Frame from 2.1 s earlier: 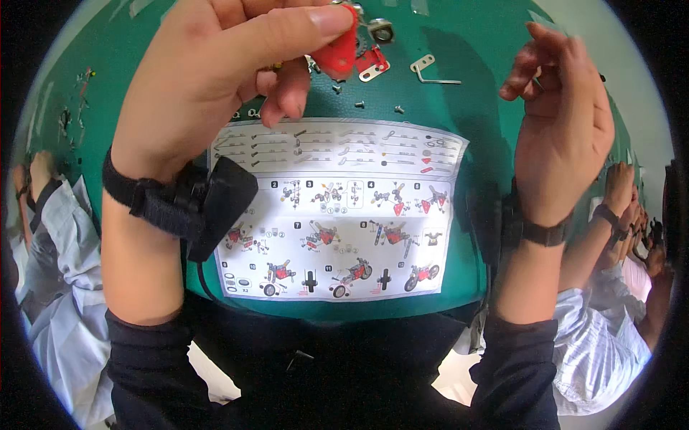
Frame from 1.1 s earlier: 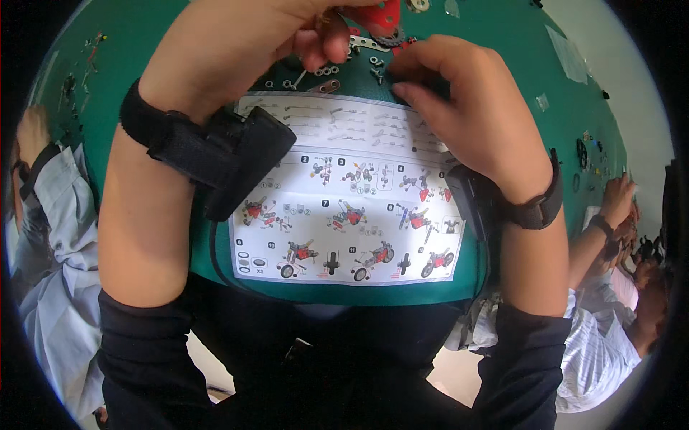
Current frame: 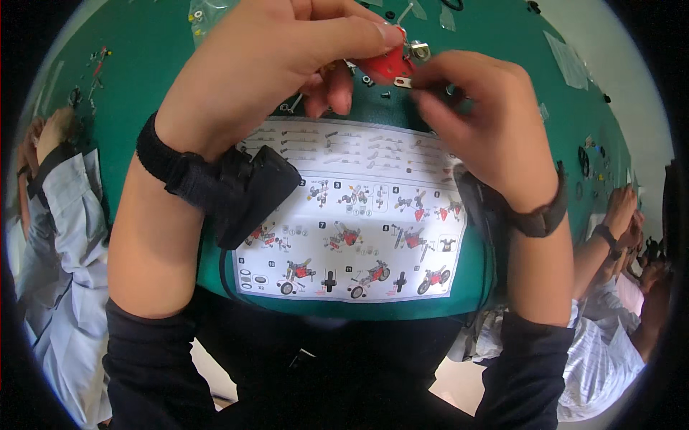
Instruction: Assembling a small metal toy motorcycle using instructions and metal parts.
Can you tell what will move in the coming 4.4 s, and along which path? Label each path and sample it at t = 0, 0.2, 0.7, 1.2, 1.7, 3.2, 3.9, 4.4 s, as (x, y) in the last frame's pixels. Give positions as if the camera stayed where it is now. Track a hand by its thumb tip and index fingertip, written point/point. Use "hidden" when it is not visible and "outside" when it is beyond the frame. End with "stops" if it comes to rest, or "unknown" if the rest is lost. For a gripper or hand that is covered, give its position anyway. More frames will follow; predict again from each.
metal motorcycle subassembly with red triangular plate: (392, 55) (408, 84) (430, 108) (436, 103) (439, 104) (445, 103) stops
small silver screw: (449, 86) (457, 81) (461, 100) (448, 102) hidden (449, 98) (455, 101) (458, 103)
left hand: (397, 34)/(399, 52) (410, 68)/(399, 79) (432, 103)/(424, 101) (436, 91)/(429, 93) (431, 104)/(426, 97) (426, 98)/(428, 72) (427, 96)/(431, 56) (446, 104)/(451, 57)
right hand: (430, 95)/(428, 82) (471, 101)/(468, 87) (474, 117)/(472, 100) (466, 118)/(464, 100) (463, 113)/(461, 96) (461, 104)/(461, 77) (470, 122)/(475, 98) (470, 124)/(480, 97)

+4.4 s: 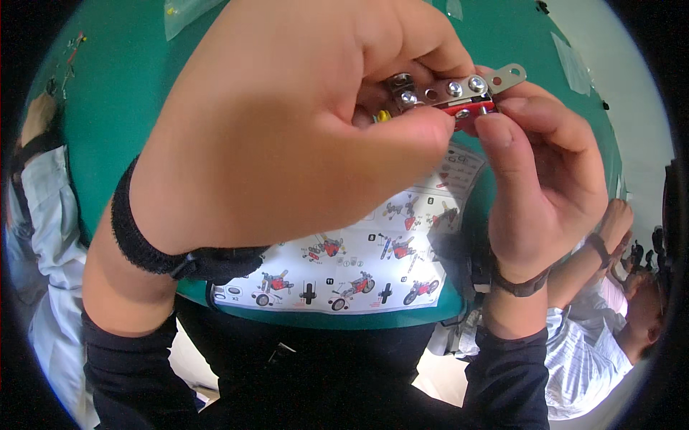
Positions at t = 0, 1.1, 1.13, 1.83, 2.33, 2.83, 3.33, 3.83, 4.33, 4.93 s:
metal motorcycle subassembly with red triangular plate: (461, 103) (528, 145) (528, 145) (485, 149) (457, 142) (480, 151) (466, 221) (457, 201) (483, 125) (498, 149)
small silver screw: (483, 112) hidden hidden hidden hidden hidden hidden (433, 218) (460, 185) (490, 143)
left hand: (463, 107)/(473, 51) (428, 142)/(491, 101) (429, 142)/(492, 101) (471, 177)/(502, 114) (453, 185)/(449, 116) (510, 137)/(468, 127) (464, 268)/(457, 194) (504, 240)/(466, 140) (506, 149)/(462, 97) (500, 204)/(532, 103)
right hand: (485, 132)/(501, 103) (485, 172)/(518, 144) (489, 174)/(514, 142) (469, 187)/(529, 142) (472, 171)/(502, 147) (540, 189)/(532, 113) (520, 271)/(513, 157) (509, 193)/(507, 124) (538, 248)/(534, 55) (481, 162)/(538, 108)

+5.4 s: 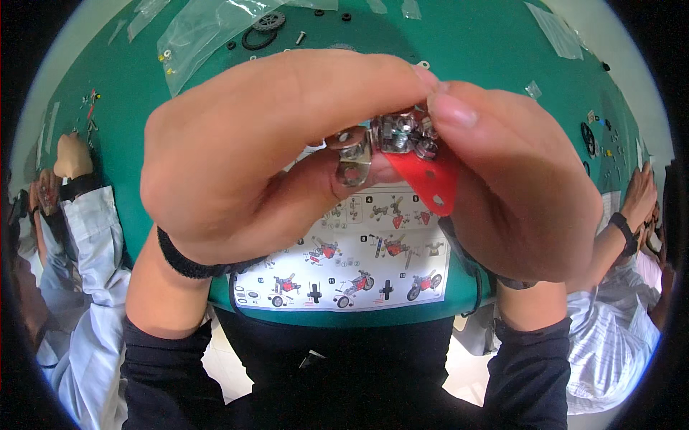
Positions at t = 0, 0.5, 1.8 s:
metal motorcycle subassembly with red triangular plate: (407, 148) (406, 156) (405, 162)
left hand: (374, 172)/(385, 81) (374, 168)/(386, 89) (355, 165)/(385, 89)
right hand: (478, 135)/(452, 113) (458, 140)/(458, 119) (441, 159)/(453, 130)

